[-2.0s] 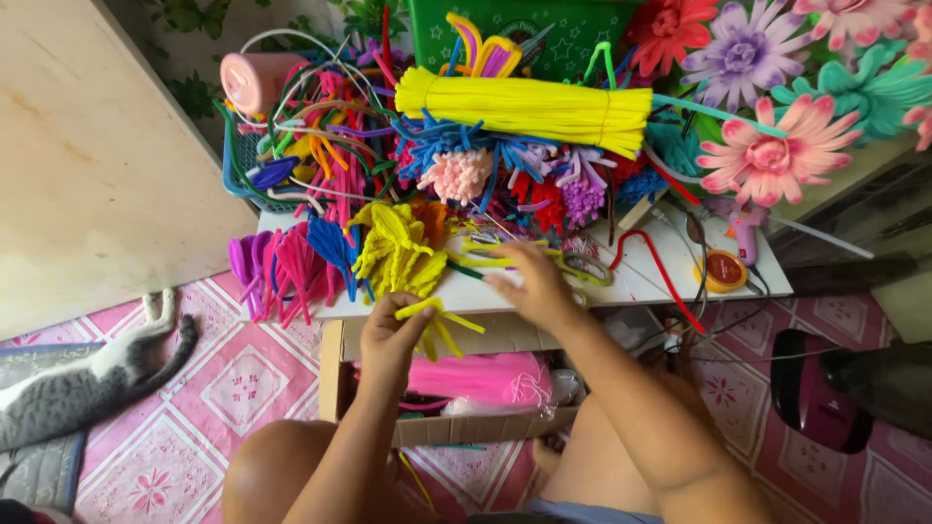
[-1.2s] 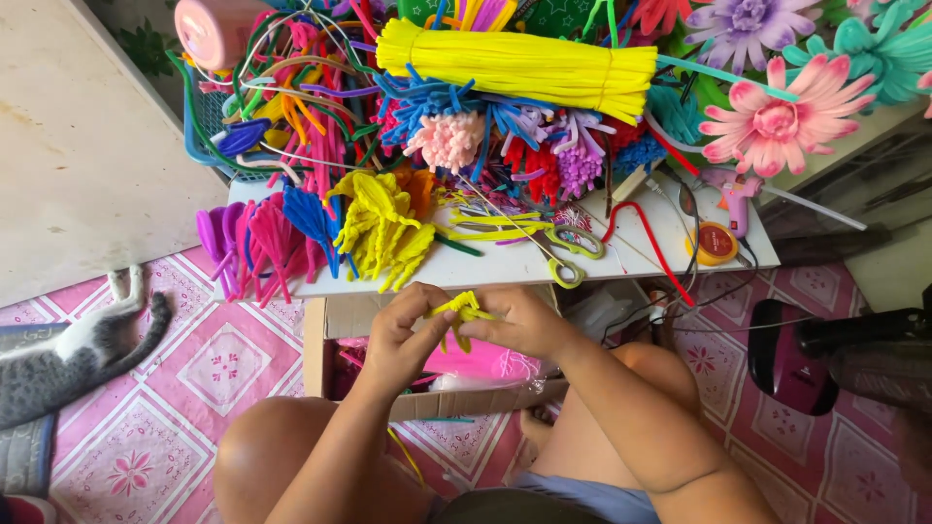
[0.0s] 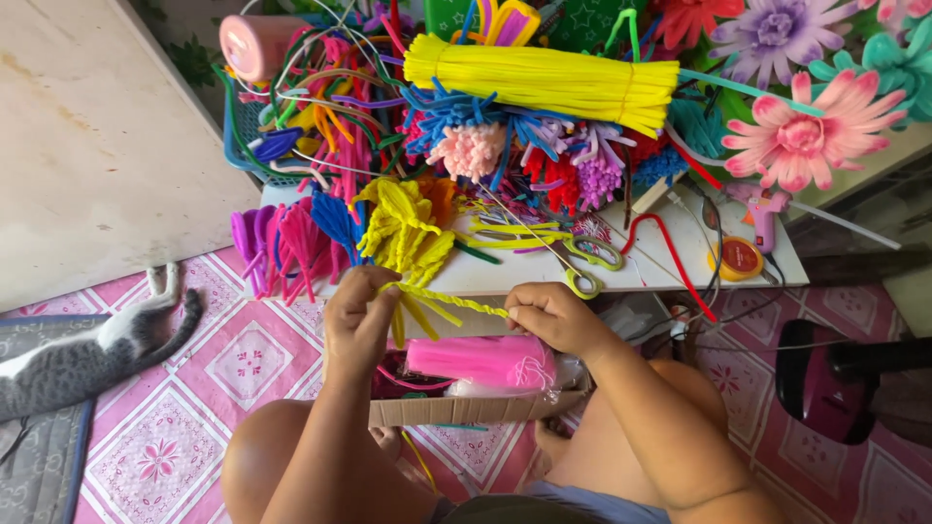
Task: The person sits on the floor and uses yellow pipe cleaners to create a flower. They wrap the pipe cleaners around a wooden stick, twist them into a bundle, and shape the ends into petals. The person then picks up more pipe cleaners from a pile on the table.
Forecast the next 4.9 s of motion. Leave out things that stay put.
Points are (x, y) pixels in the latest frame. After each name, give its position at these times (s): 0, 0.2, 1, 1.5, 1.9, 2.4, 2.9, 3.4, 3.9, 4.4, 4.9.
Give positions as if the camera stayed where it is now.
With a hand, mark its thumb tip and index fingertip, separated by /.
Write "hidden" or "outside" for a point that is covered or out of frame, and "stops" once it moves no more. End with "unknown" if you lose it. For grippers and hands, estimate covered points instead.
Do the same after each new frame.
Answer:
yellow pipe cleaner petal: (430, 304) (457, 305) (491, 324) (512, 316) (538, 293) (479, 331) (471, 335) (475, 333) (480, 329) (475, 339) (473, 333)
left hand: (393, 288)/(396, 292) (432, 305)/(427, 307) (474, 324)/(464, 318) (463, 329)/(457, 343) (459, 344)/(455, 344) (473, 339)/(466, 344) (465, 327)/(456, 338) (465, 332)/(458, 341) (473, 326)/(467, 336) (512, 342)/(515, 351) (502, 331)/(518, 347)
right hand: (509, 309)/(508, 324) (519, 296)/(510, 264) (484, 321)/(473, 310) (515, 293)/(509, 296) (552, 267)/(550, 268) (483, 332)/(480, 323) (469, 353)/(475, 363) (465, 350)/(463, 356) (458, 369)/(442, 365) (457, 380)/(450, 393) (459, 380)/(457, 393)

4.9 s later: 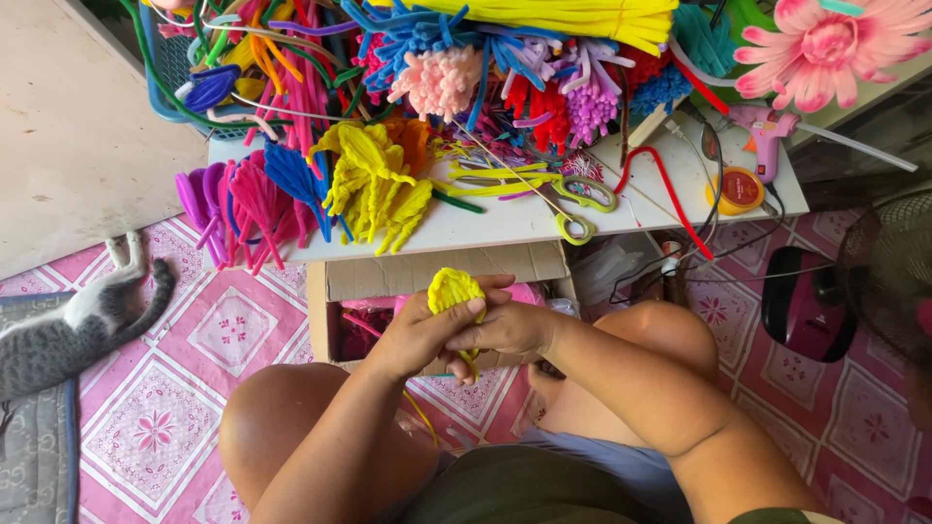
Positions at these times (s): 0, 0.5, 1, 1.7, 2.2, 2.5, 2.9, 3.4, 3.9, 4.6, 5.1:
yellow pipe cleaner petal: (456, 295) (460, 304) (481, 315) (475, 372) (472, 377) (471, 376) (465, 373) (458, 380) (456, 377) (461, 363) (477, 368)
left hand: (486, 295)/(506, 310) (459, 327)/(460, 276) (460, 322)/(457, 321) (515, 356)/(505, 368) (515, 371)/(517, 376) (516, 369)/(518, 376) (501, 355)/(498, 365) (497, 354)/(494, 368) (493, 354)/(498, 365) (486, 338)/(494, 354) (501, 348)/(480, 363)
right hand: (445, 343)/(444, 357) (478, 312)/(486, 306) (491, 321)/(501, 316) (497, 337)/(488, 336) (511, 355)/(495, 345) (504, 354)/(493, 340) (501, 348)/(496, 345) (486, 353)/(496, 345) (488, 345)/(499, 345) (518, 309)/(517, 302) (466, 323)/(478, 319)

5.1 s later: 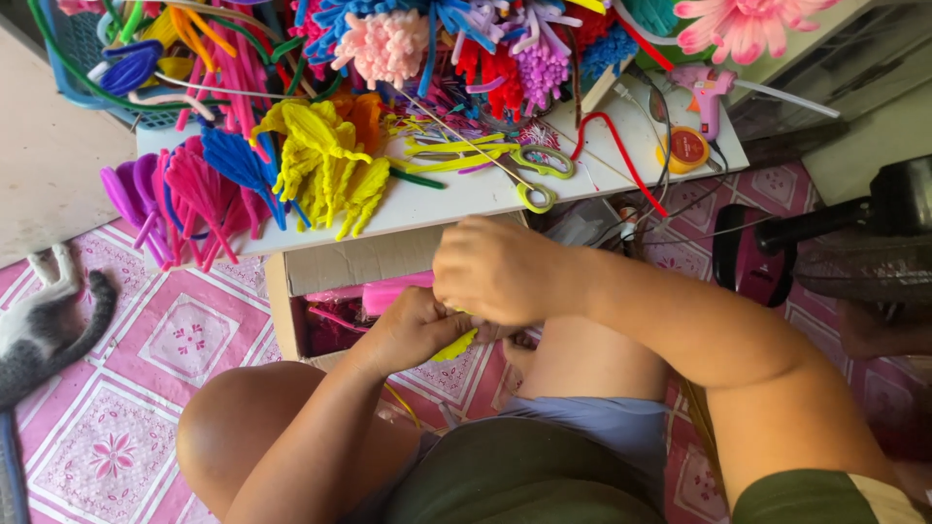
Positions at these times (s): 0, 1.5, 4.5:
yellow pipe cleaner petal: (454, 344) (469, 293) (492, 243)
left hand: (476, 322)/(456, 339) (470, 302)/(452, 320) outside
right hand: (440, 297)/(450, 293) (472, 287)/(489, 294) (522, 273)/(520, 276)

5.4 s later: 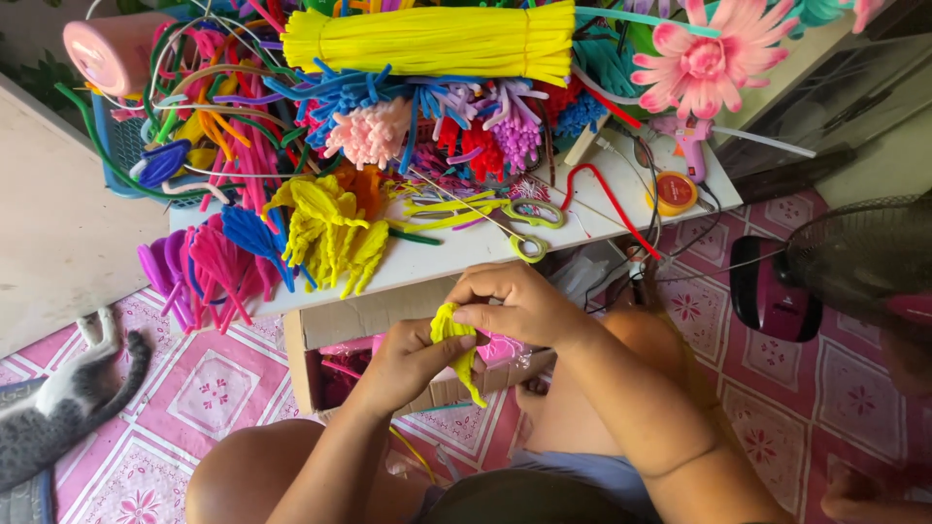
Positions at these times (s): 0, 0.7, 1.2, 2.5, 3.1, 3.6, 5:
yellow pipe cleaner petal: (456, 344) (452, 339) (452, 349) (452, 386) (450, 322) (448, 311) (437, 314)
left hand: (481, 345)/(479, 363) (457, 333)/(456, 344) (459, 343)/(458, 352) (460, 372)/(469, 374) (454, 352)/(458, 352) (452, 337)/(450, 338) (439, 332)/(437, 335)
right hand: (452, 314)/(450, 314) (453, 312)/(453, 314) (455, 316)/(459, 321) (464, 341)/(454, 341) (464, 311)/(452, 302) (455, 316)/(479, 323) (450, 323)/(464, 328)

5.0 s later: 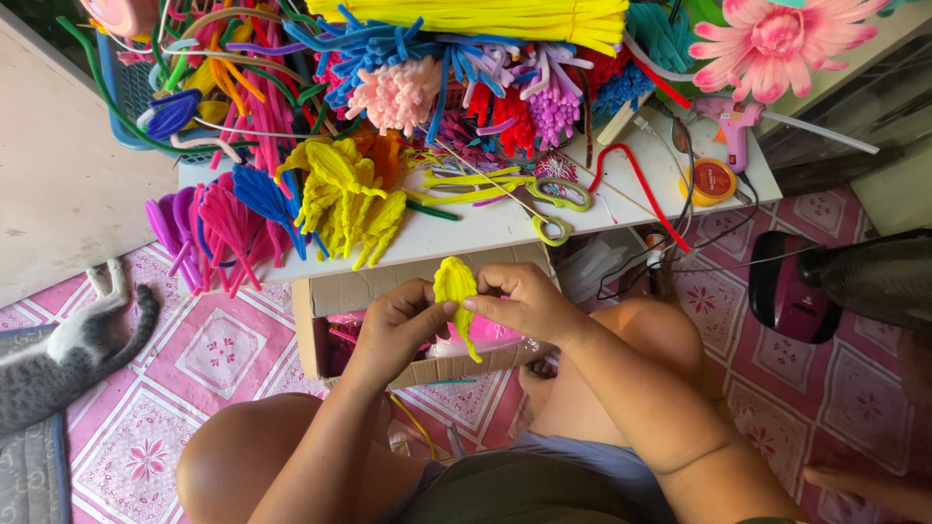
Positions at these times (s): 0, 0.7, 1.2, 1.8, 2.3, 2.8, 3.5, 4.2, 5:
yellow pipe cleaner petal: (456, 291) (459, 318) (452, 303) (365, 214) (372, 208) stops
left hand: (454, 309)/(452, 312) (448, 304)/(449, 310) (443, 288)/(443, 300) (366, 204)/(354, 195) (423, 31)/(423, 6) outside outside (628, 8)/(628, 10) (629, 25)/outside
right hand: (466, 301)/(481, 307) (462, 311)/(475, 318) (447, 325)/(463, 334) (458, 309)/(451, 302) (508, 324)/(488, 314) (515, 298)/(527, 305) (544, 233)/(526, 234) (554, 227)/(543, 236) (526, 257)/(517, 260)

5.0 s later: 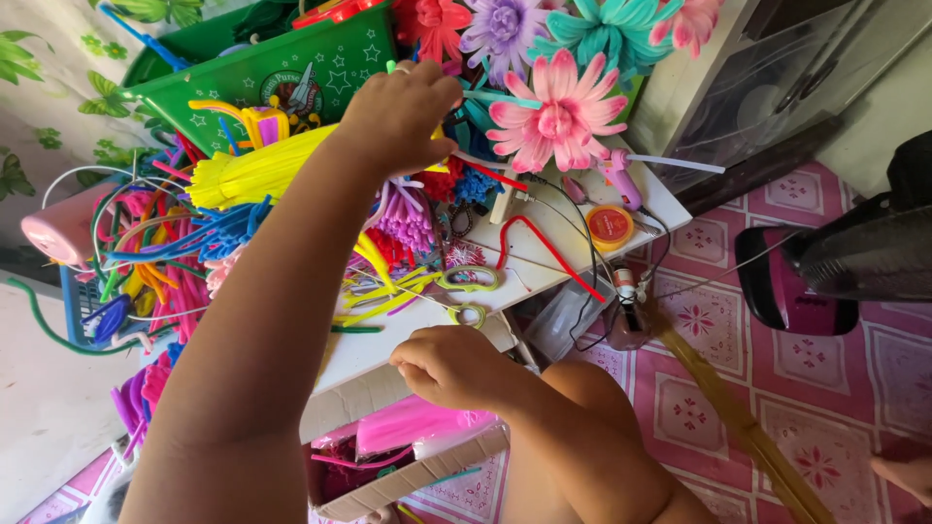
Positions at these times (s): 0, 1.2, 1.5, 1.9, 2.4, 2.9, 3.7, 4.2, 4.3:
single yellow pipe cleaner: hidden hidden hidden (389, 152) (406, 163) (527, 201) (262, 332) (275, 353) (264, 371)
left hand: (446, 142)/(452, 95) (407, 134)/(411, 130) (416, 123)/(421, 127) (426, 143)/(422, 144) (371, 166)/(376, 153) (343, 203)/(347, 189) (308, 417)/(311, 417) (331, 421)/(331, 419) (339, 425)/(336, 418)
right hand: (409, 367)/(405, 371) (418, 380)/(426, 387) (430, 333)/(427, 336) (443, 168)/(445, 135) (484, 163)/(484, 159) (729, 209)/(738, 207) (341, 407)/(334, 402) (359, 416)/(354, 413) (360, 420)/(352, 417)

